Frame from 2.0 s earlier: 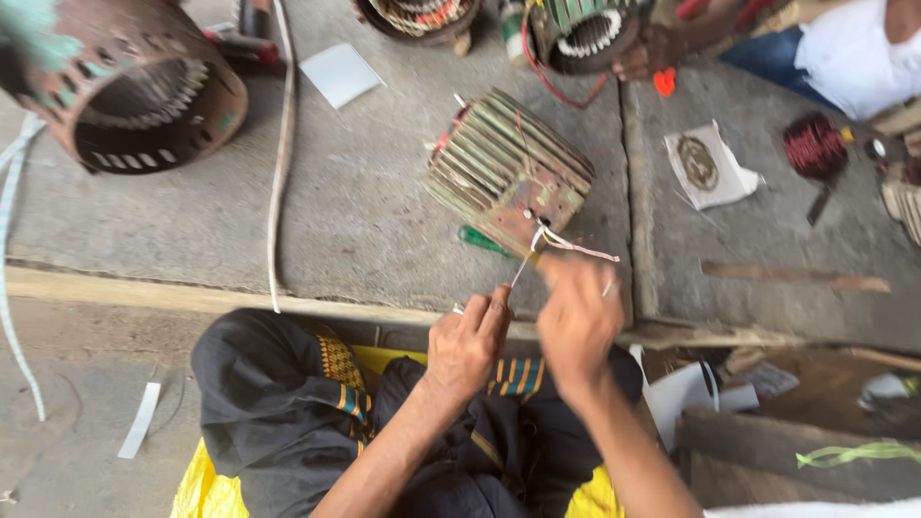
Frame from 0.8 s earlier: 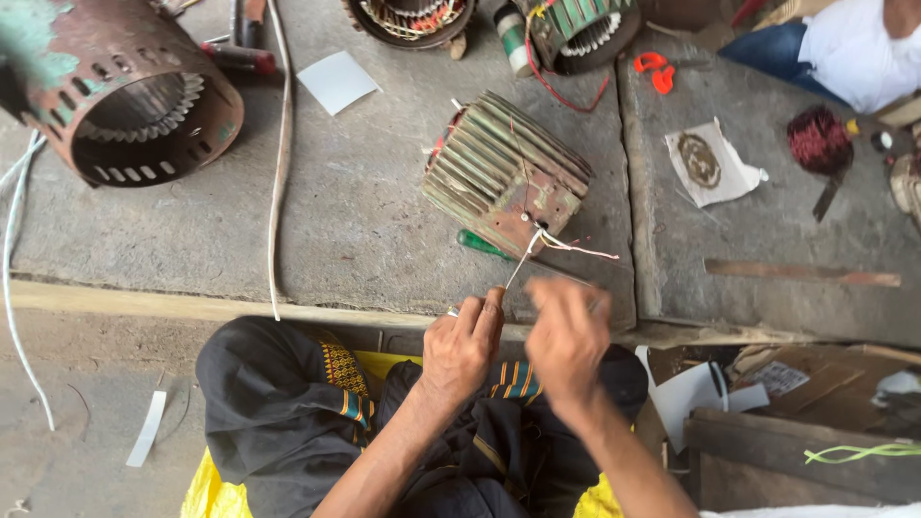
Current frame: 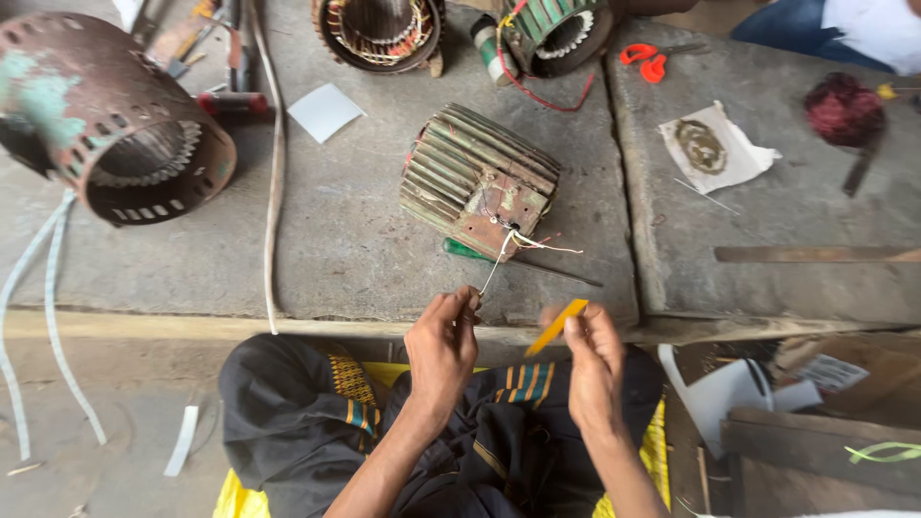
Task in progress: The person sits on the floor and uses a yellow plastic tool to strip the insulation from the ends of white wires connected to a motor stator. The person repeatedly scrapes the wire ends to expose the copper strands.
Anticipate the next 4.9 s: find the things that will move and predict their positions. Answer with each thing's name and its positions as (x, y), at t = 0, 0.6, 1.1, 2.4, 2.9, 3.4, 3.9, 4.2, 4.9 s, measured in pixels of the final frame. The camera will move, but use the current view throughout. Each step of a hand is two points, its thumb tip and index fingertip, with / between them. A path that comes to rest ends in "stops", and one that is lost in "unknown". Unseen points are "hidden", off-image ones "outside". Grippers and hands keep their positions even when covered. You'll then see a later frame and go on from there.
yellow plastic scraping tool: (557, 327) (546, 373) (547, 325) (480, 304) (482, 276) (539, 301) (505, 256) (493, 262) (516, 273)
left hand: (470, 302)/(471, 291) (490, 305)/(487, 293) (484, 301)/(481, 289) (470, 308)/(470, 294) (471, 307)/(469, 294) (498, 309)/(473, 281) (476, 297)/(469, 292) (473, 297)/(468, 288) (465, 297)/(463, 290)
right hand: (561, 324)/(556, 319) (550, 371)/(540, 364) (555, 341)/(561, 316) (519, 297)/(512, 288) (518, 293)/(512, 283) (546, 309)/(545, 296) (526, 270)/(521, 255) (523, 287)/(507, 267) (536, 293)/(529, 277)

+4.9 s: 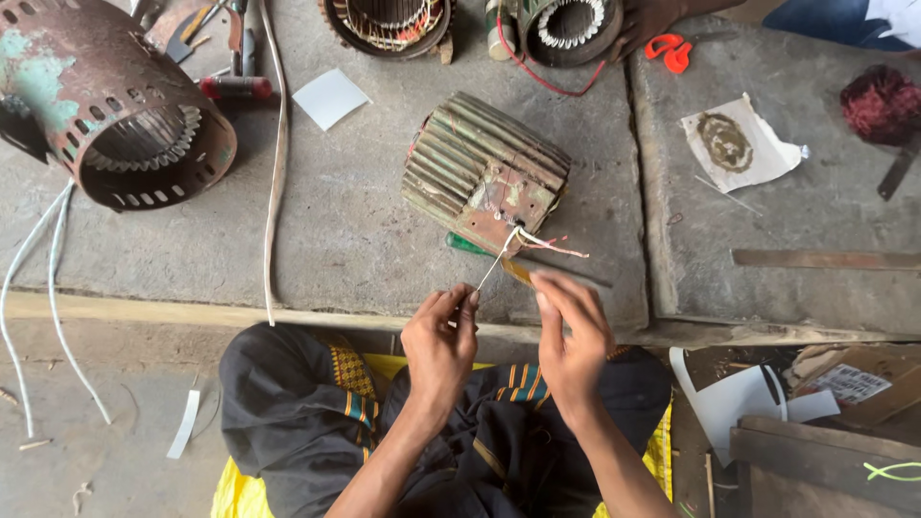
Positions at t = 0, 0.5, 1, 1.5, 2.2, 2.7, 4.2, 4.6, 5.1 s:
yellow plastic scraping tool: (524, 273) (502, 250) (496, 309) (560, 326) (527, 263) (509, 262) (482, 293) (491, 281) (496, 252)
left hand: (472, 295)/(470, 287) (472, 298)/(473, 292) (477, 303)/(478, 291) (461, 309)/(463, 273) (479, 300)/(494, 300) (475, 299)/(489, 299) (480, 306)/(485, 303) (480, 305)/(484, 290) (478, 303)/(485, 293)
right hand: (545, 295)/(538, 278) (534, 298)/(513, 273) (528, 324)/(517, 307) (568, 341)/(563, 322) (542, 278)/(536, 262) (529, 289)/(512, 269) (533, 309)/(502, 280) (537, 305)/(507, 270) (537, 301)/(510, 268)

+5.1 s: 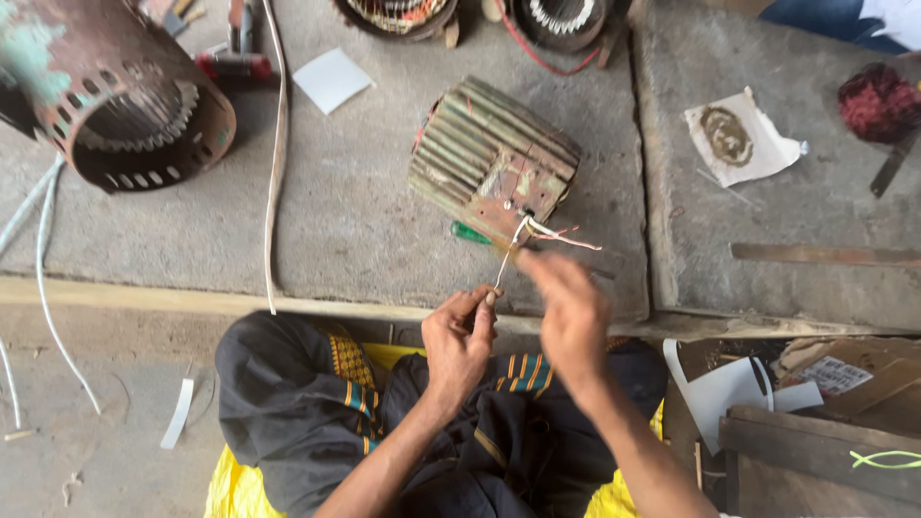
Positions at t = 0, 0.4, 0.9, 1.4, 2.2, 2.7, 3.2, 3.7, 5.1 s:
yellow plastic scraping tool: (511, 250) (580, 315) (604, 330) (571, 292) (496, 292) (516, 253) (501, 307) (573, 332) hidden
white stator lead wire: (508, 255) (518, 262) (520, 249) (529, 259) (517, 255) (511, 261) (522, 244) (530, 248) (516, 257)
left hand: (489, 301)/(495, 292) (507, 319)/(487, 283) (487, 303)/(488, 273) (515, 293)/(520, 294) (495, 294)/(509, 295) (499, 297)/(508, 300) (502, 315)/(506, 327) (523, 277)/(515, 268) (495, 295)/(502, 293)
right hand: (551, 300)/(525, 267) (597, 336)/(586, 314) (622, 353)/(611, 331) (592, 315)/(583, 294) (548, 305)/(519, 277) (559, 291)/(532, 263) (553, 318)/(530, 296) (589, 350)/(578, 329) (540, 276)/(529, 259)

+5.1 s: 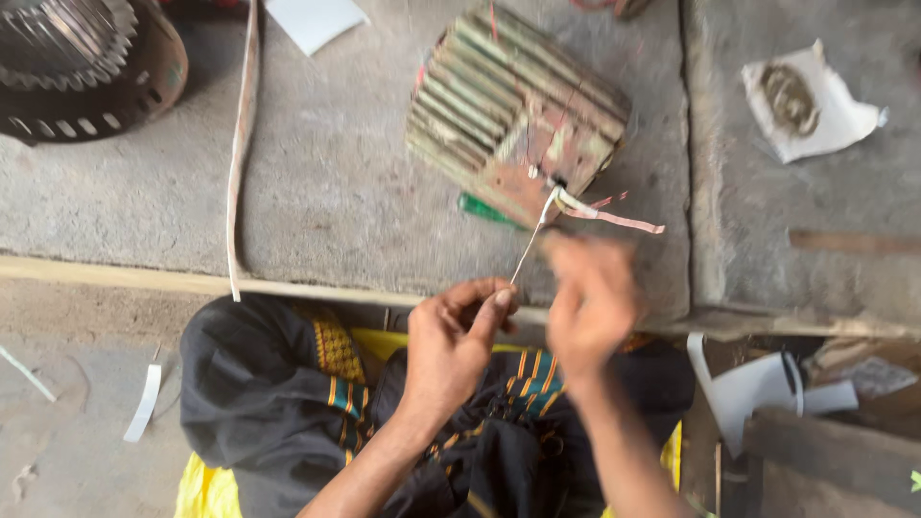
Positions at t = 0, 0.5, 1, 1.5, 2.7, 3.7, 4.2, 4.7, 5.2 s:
yellow plastic scraping tool: hidden (511, 287) (504, 289) (511, 290) (599, 274) (590, 304) (586, 318) (612, 276) (625, 288)
white stator lead wire: (531, 242) (533, 239) (537, 242) (536, 239) (531, 243) (531, 243) (547, 220) (547, 223) (584, 271)
left hand: (504, 291)/(512, 287) (502, 293)/(510, 288) (502, 296)/(512, 291) (505, 294)/(515, 305) (497, 312)/(490, 280) (504, 328)/(508, 339) (511, 272)/(559, 262) (557, 274)/(594, 263) (574, 277)/(593, 263)
right hand: (561, 270)/(548, 249) (553, 284)/(534, 266) (559, 281)/(539, 263) (557, 266)/(549, 258) (606, 286)/(615, 277) (569, 296)/(564, 288) (563, 332)/(591, 301) (591, 287)/(606, 273) (613, 312)/(629, 268)

